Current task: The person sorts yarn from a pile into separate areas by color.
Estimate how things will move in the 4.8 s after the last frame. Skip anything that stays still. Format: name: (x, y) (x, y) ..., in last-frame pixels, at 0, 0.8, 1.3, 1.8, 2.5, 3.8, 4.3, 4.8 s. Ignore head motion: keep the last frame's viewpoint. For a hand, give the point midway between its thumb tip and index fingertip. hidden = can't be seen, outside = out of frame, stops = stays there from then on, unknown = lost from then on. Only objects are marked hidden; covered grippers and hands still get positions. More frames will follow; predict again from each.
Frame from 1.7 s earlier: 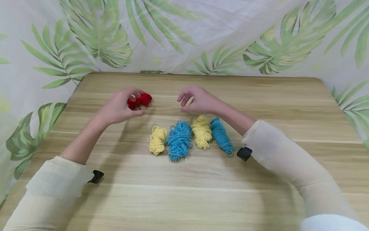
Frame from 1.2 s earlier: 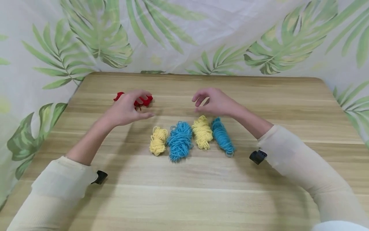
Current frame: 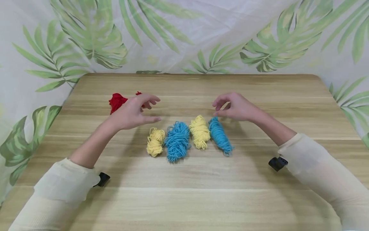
slim blue yarn bundle: (221, 136) (221, 136) (221, 136) (221, 136) (221, 136) (222, 125) (220, 120) (217, 115)
left hand: (153, 111) (159, 113) (161, 113) (160, 116) (161, 117) (167, 118) (170, 120) (172, 121)
right hand: (207, 111) (211, 120) (213, 126) (209, 122) (210, 130) (216, 122) (213, 116) (210, 112)

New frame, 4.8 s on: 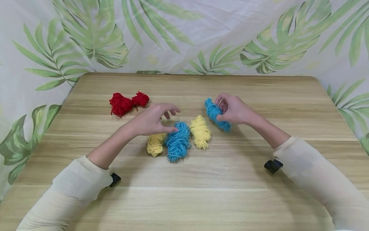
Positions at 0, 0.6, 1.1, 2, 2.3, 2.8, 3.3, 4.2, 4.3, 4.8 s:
slim blue yarn bundle: (217, 116) (213, 110) (212, 107) (210, 100) (209, 98) (207, 95) (206, 92) stops
right hand: (210, 112) (207, 107) (205, 104) (204, 96) (203, 94) (200, 91) (199, 88) stops

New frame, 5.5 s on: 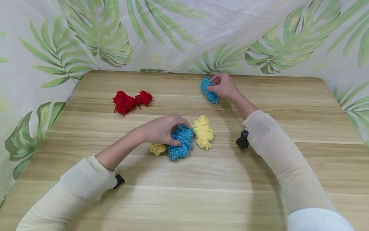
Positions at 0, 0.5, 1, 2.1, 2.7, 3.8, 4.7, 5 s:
thick blue yarn bundle: (180, 142) (181, 143) (181, 143) (180, 140) (179, 139) (181, 132) (179, 125) (179, 121)
left hand: (180, 137) (180, 135) (180, 134) (177, 132) (177, 130) (178, 123) (174, 115) (174, 112)
right hand: (202, 86) (203, 87) (203, 88) (205, 90) (206, 91) (211, 93) stops

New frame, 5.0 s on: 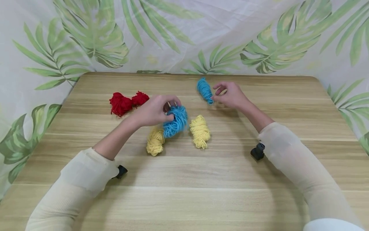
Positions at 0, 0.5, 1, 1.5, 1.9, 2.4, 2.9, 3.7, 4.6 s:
thick blue yarn bundle: (176, 121) (177, 113) (178, 107) (178, 105) (179, 102) (182, 101) (185, 99) (187, 96) (188, 93)
left hand: (170, 112) (171, 105) (172, 99) (172, 96) (173, 95) (175, 93) (178, 91) (180, 88) (182, 85)

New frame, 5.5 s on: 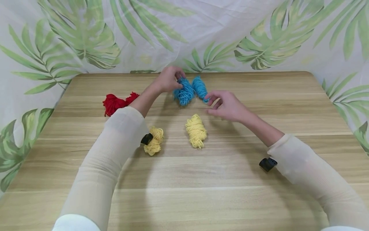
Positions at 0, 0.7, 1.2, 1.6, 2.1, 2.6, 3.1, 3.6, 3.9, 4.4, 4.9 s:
larger yellow yarn bundle: (195, 131) (195, 131) (195, 131) (195, 132) (194, 133) (194, 132) (200, 128) (206, 123) (211, 120) (216, 118) (221, 116)
left hand: (177, 84) (179, 85) (178, 85) (176, 85) (172, 84) (166, 86) (165, 93) (162, 104) (160, 109) (158, 119) (155, 128)
right hand: (199, 106) (195, 117) (190, 124) (188, 127) (188, 130) (189, 129) (195, 125) (202, 120) (206, 117) (211, 115) (216, 113)

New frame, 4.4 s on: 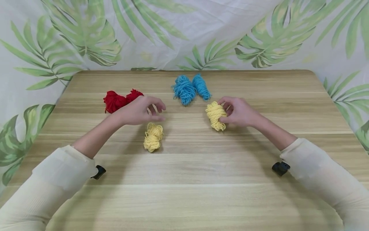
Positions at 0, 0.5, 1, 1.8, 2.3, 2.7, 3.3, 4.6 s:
larger yellow yarn bundle: (216, 116) (221, 114) (229, 111) (240, 103) (247, 98) (251, 96) (258, 93) (263, 96)
smaller yellow yarn bundle: (153, 137) (153, 137) (153, 137) (153, 137) (153, 137) (153, 137) (153, 137) (166, 125)
left hand: (158, 116) (155, 125) (154, 129) (153, 131) (152, 132) (152, 133) (152, 131) (163, 118)
right hand: (212, 113) (216, 111) (224, 108) (235, 102) (242, 96) (245, 94) (253, 91) (258, 91)

